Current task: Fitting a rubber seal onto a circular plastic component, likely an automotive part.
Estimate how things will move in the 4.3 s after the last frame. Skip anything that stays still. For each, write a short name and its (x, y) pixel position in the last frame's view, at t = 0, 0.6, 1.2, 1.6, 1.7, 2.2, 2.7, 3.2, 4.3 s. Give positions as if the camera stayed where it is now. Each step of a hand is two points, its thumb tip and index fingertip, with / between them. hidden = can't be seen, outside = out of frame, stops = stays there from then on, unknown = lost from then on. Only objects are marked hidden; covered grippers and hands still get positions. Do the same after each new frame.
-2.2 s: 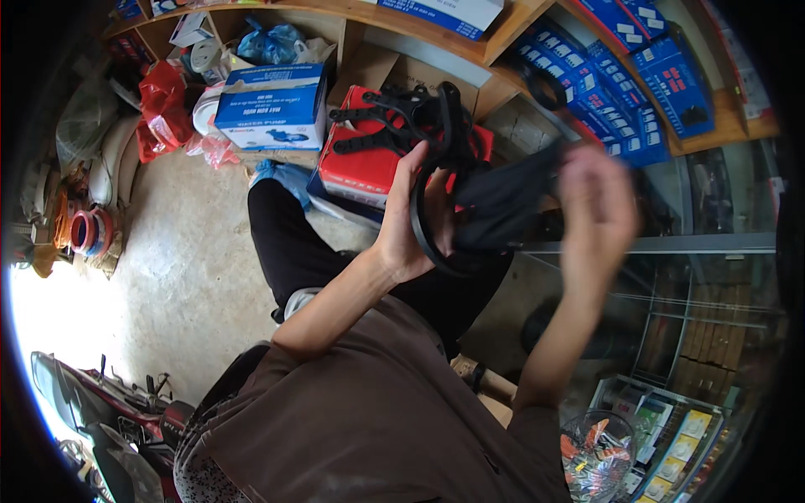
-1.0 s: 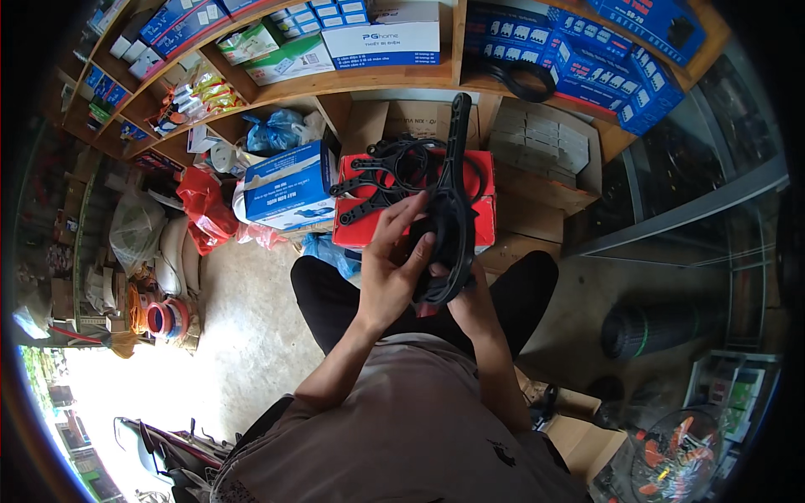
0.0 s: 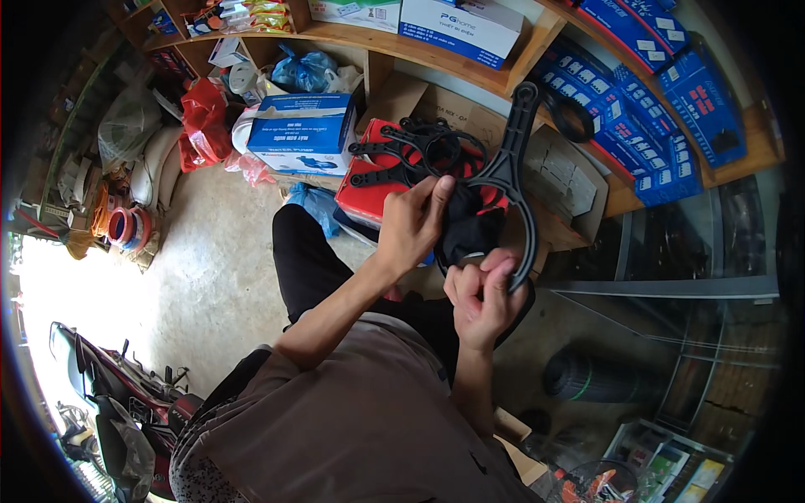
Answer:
black plastic ring wrench: (501, 179) (540, 200) (495, 192) (488, 197) (492, 197) (470, 223) (514, 226) (523, 236) (553, 244)
black cloth: (467, 226) (452, 224) (462, 253) (418, 198) (414, 189) (417, 211) (412, 192) (380, 152) (400, 280)
left hand: (451, 194)/(441, 196) (418, 194)/(440, 177) (425, 208)/(473, 233) (377, 174)/(426, 185) (359, 171)/(410, 161) (376, 155)/(432, 161) (384, 178)/(410, 187) (378, 69)/(371, 84) (411, 175)/(407, 143)
right hand: (516, 260)/(488, 267) (588, 286)/(567, 301) (554, 249)/(535, 258) (552, 256)/(529, 267) (552, 259)/(528, 267) (471, 326)/(497, 299) (609, 265)/(587, 245) (611, 272)/(593, 257) (602, 312)/(565, 275)

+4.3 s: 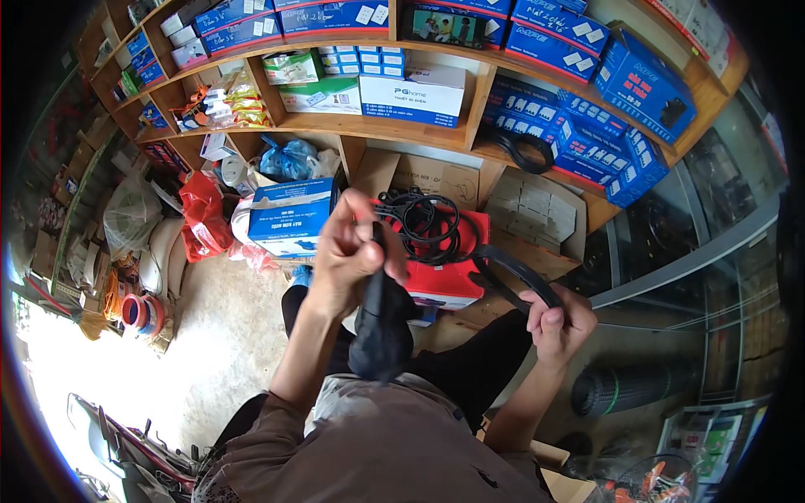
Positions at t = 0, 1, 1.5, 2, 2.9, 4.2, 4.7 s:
black plastic ring wrench: (506, 270) (445, 233) (346, 291) (365, 325) (390, 329) (362, 332) (360, 332)
black cloth: (381, 321) (450, 286) (480, 291) (453, 299) (465, 300) (428, 322) (411, 328)
left hand: (372, 244)/(371, 221) (413, 233)/(440, 227) (381, 233)/(384, 265) (439, 273)/(439, 255) (448, 279)/(453, 268) (434, 281)/(426, 284) (422, 275)/(413, 282)
right hand: (557, 312)/(529, 294) (434, 287)/(451, 265) (480, 276)/(479, 253) (444, 285)/(448, 265) (453, 281)/(458, 270) (437, 288)/(432, 276) (422, 290)/(412, 282)

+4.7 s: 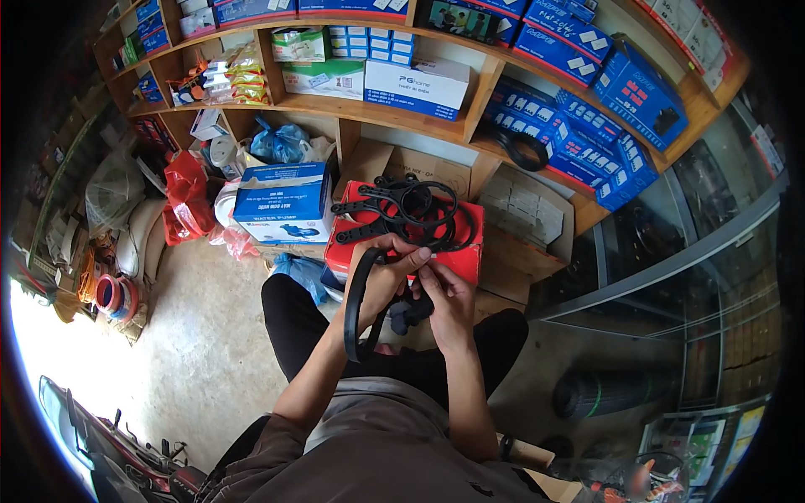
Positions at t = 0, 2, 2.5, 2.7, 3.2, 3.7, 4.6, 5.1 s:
black plastic ring wrench: (358, 308) (408, 229) (414, 195) (431, 204) (410, 190) (418, 201) (412, 199) (410, 197)
black cloth: (413, 306) (450, 276) (419, 233) (433, 247) (415, 229) (421, 223) (417, 232) (418, 234)
left hand: (428, 248)/(418, 257) (363, 211)/(424, 213) (376, 178)/(428, 195) (391, 182)/(443, 204) (380, 178)/(424, 195) (391, 179)/(433, 192) (373, 181)/(422, 188) (370, 180)/(421, 188)
right hand: (426, 266)/(414, 259) (434, 264)/(442, 244) (413, 268)/(414, 255) (435, 237)/(440, 222) (423, 242)/(423, 227) (420, 244)/(422, 226) (428, 241)/(427, 226) (424, 234)/(425, 220)

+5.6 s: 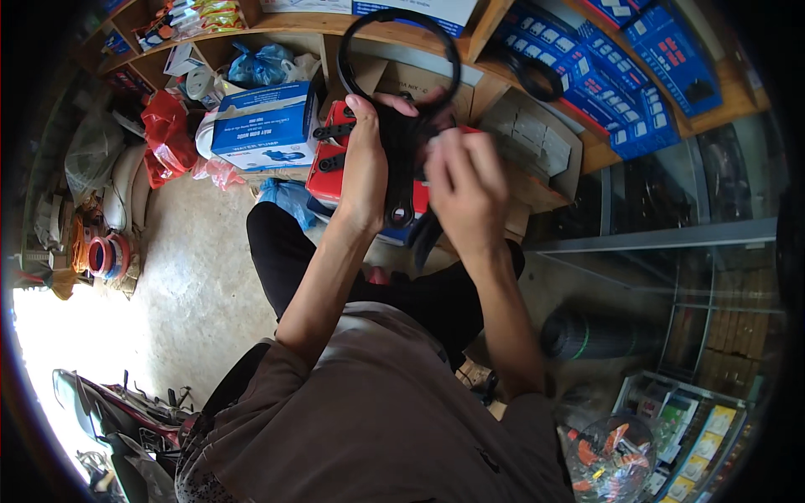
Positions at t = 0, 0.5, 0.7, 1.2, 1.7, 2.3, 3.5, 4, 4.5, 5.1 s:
black plastic ring wrench: (400, 119) (393, 132) (418, 135) (427, 153) (420, 150) (435, 100) (306, 152) (408, 242) (447, 307) (445, 237)
black cloth: (425, 207) (449, 218) (447, 225) (470, 207) (484, 203) (450, 176) (469, 250) (426, 272) (493, 311) (464, 271)
small black stick-shaped tool: hidden hidden hidden hidden hidden hidden hidden hidden (482, 396) (563, 311)
left hand: (348, 98)/(413, 113) (394, 117)/(417, 110) (454, 158)/(459, 138) (465, 161)/(473, 158) (462, 158)/(456, 165) (426, 59)/(470, 68) (319, 149)/(310, 117) (423, 249)/(423, 238) (467, 336)/(479, 331) (489, 260)/(496, 248)
right hand: (446, 146)/(454, 131) (481, 151)/(474, 142) (486, 151)/(474, 154) (505, 153)/(488, 170) (466, 177)/(480, 160) (450, 165)/(458, 148) (485, 225)/(471, 222) (489, 263)/(492, 252) (472, 397)/(486, 397) (556, 314)/(583, 304)

